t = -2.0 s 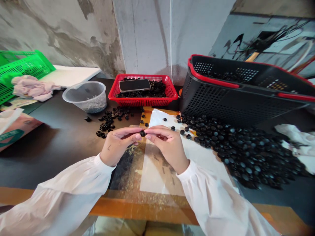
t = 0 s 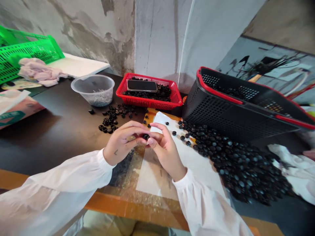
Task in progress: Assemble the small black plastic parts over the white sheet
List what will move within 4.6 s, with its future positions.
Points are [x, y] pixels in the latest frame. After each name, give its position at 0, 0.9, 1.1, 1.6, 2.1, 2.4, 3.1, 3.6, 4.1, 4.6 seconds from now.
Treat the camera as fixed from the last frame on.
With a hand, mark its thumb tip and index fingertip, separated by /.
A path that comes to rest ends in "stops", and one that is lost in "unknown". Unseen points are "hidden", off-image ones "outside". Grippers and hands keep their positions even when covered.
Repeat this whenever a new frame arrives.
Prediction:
right hand: [147, 137]/[150, 126] [150, 138]/[149, 143] [149, 139]/[148, 143] [147, 140]/[148, 143] [143, 143]/[152, 140] [144, 143]/[151, 139] [146, 141]/[149, 138] [146, 145]/[144, 133] [154, 144]/[144, 135] [148, 140]/[148, 134]

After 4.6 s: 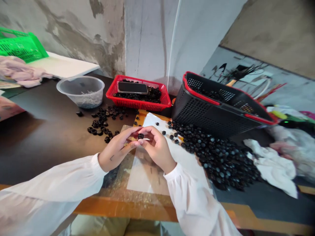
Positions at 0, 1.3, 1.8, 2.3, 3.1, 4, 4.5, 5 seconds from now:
round black plastic cap assembly: [141, 136] [170, 124] hidden hidden hidden hidden hidden hidden
small black plastic insert: hidden hidden [138, 124] [137, 127] [141, 133] [143, 137] [153, 131] [157, 129]
left hand: [140, 141]/[143, 129] [140, 127]/[142, 127] [140, 127]/[140, 123] [140, 129]/[142, 126] [142, 136]/[143, 132] [144, 137]/[143, 136] [136, 123]/[136, 124] [107, 104]/[111, 105]
right hand: [138, 139]/[138, 133] [175, 127]/[168, 122] [173, 129]/[165, 121] [150, 149]/[147, 150] [146, 138]/[145, 138] [142, 141]/[146, 137] [151, 134]/[153, 128] [157, 128]/[159, 128]

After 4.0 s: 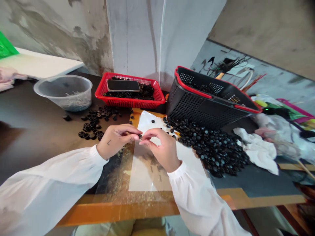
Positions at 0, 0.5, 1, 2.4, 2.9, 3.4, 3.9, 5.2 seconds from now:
small black plastic insert: [140, 136] [150, 129] [153, 127] [143, 135] [143, 136] [143, 137] [143, 136] hidden
left hand: [142, 137]/[140, 135] [131, 123]/[131, 124] [97, 105]/[102, 105] [138, 138]/[141, 128] [138, 138]/[141, 133] [140, 140]/[141, 135] stops
right hand: [139, 141]/[143, 136] [148, 132]/[150, 126] [154, 126]/[156, 126] [141, 138]/[143, 135] [140, 139]/[142, 135] [142, 138]/[143, 137] [141, 139]/[145, 132] [140, 141]/[145, 140]

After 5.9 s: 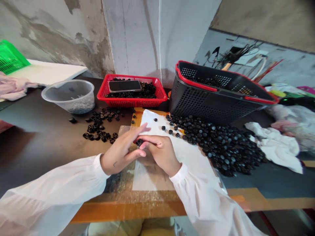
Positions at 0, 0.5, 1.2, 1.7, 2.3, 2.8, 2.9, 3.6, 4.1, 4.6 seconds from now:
round black plastic cap: [139, 142] [140, 137] [149, 129] [142, 136] [141, 138] [140, 137] [141, 139] [170, 124] [181, 119] hidden
left hand: [145, 155]/[147, 123] [142, 143]/[146, 125] [140, 134]/[143, 131] [144, 139]/[143, 132] [144, 142]/[143, 135] [141, 140]/[143, 131] [141, 141]/[145, 131] [128, 123]/[136, 121] [119, 112]/[124, 112] [131, 123]/[133, 121]
right hand: [143, 142]/[134, 139] [142, 139]/[138, 134] [151, 131]/[148, 124] [145, 137]/[139, 131] [145, 141]/[137, 135] [144, 137]/[138, 130] [142, 139]/[137, 135] [169, 124]/[168, 125] [181, 119]/[178, 119] [157, 134]/[153, 133]

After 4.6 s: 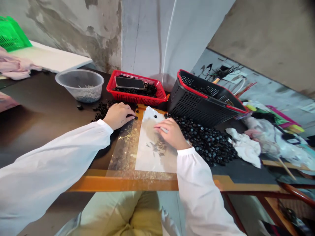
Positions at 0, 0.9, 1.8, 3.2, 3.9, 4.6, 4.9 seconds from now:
small black plastic insert: [136, 118] [142, 121] [147, 126] [146, 121] [149, 126] [153, 127] [149, 125]
left hand: [135, 117]/[135, 116] [141, 126]/[141, 122] [146, 131]/[147, 131] [143, 125]/[148, 119] [146, 130]/[145, 129] [152, 131]/[149, 133] [150, 127]/[150, 133]
right hand: [157, 128]/[154, 127] [148, 134]/[145, 134] [145, 131]/[148, 115] [152, 123]/[154, 118] [146, 131]/[153, 112] [147, 134]/[149, 118] [148, 130]/[147, 125]

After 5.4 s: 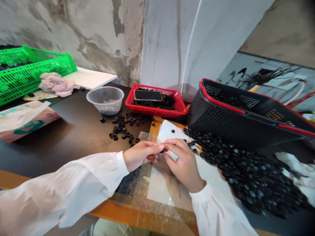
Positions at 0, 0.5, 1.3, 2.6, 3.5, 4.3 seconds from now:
round black plastic cap: hidden hidden [150, 133] [159, 145] [161, 147] [162, 150]
left hand: [165, 146]/[163, 152] [162, 145]/[165, 149] [150, 137]/[150, 132] [159, 147]/[159, 141] [159, 148]/[159, 141] [159, 149]/[165, 144]
right hand: [164, 151]/[160, 148] [165, 151]/[162, 146] [163, 149]/[167, 145] [164, 148]/[165, 146] [163, 149]/[166, 148] [160, 156]/[160, 143]

